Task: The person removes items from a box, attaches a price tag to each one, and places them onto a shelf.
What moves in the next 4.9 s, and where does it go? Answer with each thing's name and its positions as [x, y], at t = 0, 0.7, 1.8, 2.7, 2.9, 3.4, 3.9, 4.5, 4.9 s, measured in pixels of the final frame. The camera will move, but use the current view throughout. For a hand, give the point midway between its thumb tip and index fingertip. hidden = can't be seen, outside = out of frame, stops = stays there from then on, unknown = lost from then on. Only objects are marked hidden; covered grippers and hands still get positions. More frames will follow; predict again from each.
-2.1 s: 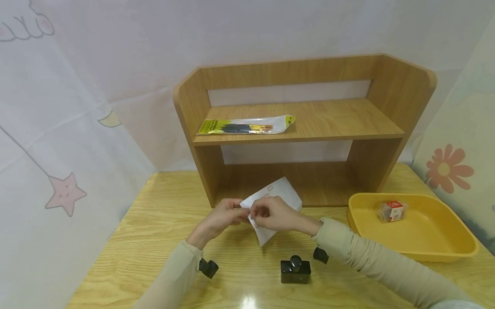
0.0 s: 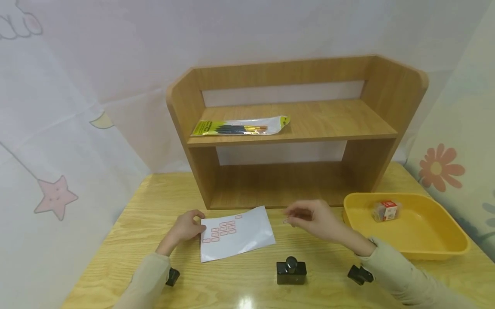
black perfume bottle: [291, 272] [291, 272] [291, 272] [292, 257] stops
red-bordered price sticker: [285, 221] [305, 239] [292, 288] hidden hidden hidden hidden hidden hidden
left hand: [198, 223] [215, 215] [283, 293] [282, 274] [283, 274] [282, 270] [281, 270] [278, 270] [274, 267]
right hand: [279, 221] [298, 240] [288, 293] [288, 272] [289, 270] [293, 268] [290, 255] [287, 260] [288, 259]

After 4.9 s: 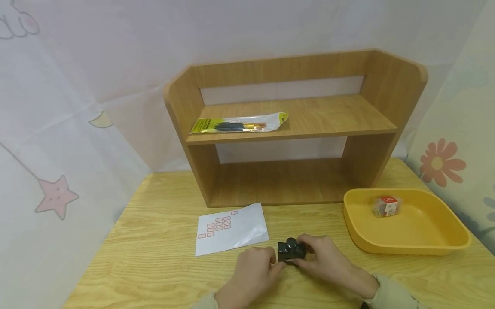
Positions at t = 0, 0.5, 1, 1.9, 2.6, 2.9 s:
black perfume bottle: [291, 251] [290, 250] [290, 250] [291, 253] [288, 253] [293, 231]
red-bordered price sticker: hidden hidden hidden [291, 261] [288, 259] [293, 238]
left hand: [274, 264] [282, 256] [279, 256] [183, 158] [184, 146] [183, 146]
right hand: [288, 256] [285, 254] [286, 255] [291, 256] [287, 257] [293, 234]

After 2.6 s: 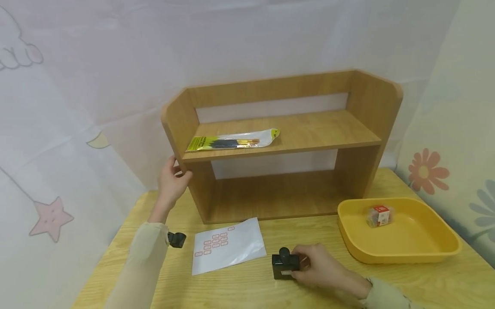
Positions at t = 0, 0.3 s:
black perfume bottle: [286, 265] [290, 242]
red-bordered price sticker: [286, 272] [290, 250]
right hand: [285, 270] [289, 246]

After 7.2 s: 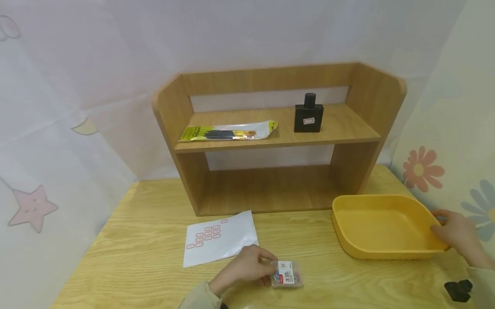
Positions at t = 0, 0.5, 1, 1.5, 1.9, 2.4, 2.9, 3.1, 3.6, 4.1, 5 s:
white sheet of price stickers: [221, 239] [221, 239] [221, 239] [221, 239] [218, 238] [216, 239] [219, 240] [222, 239] [227, 234] [233, 219] [248, 218]
left hand: [272, 268] [270, 262] [220, 235] [182, 232] [177, 231] [182, 230] [183, 232] [184, 231] [185, 229] [194, 224] [216, 228]
right hand: [430, 220] [427, 216] [343, 192] [271, 214] [249, 219] [240, 220] [239, 217] [241, 215] [246, 208] [255, 197] [268, 191]

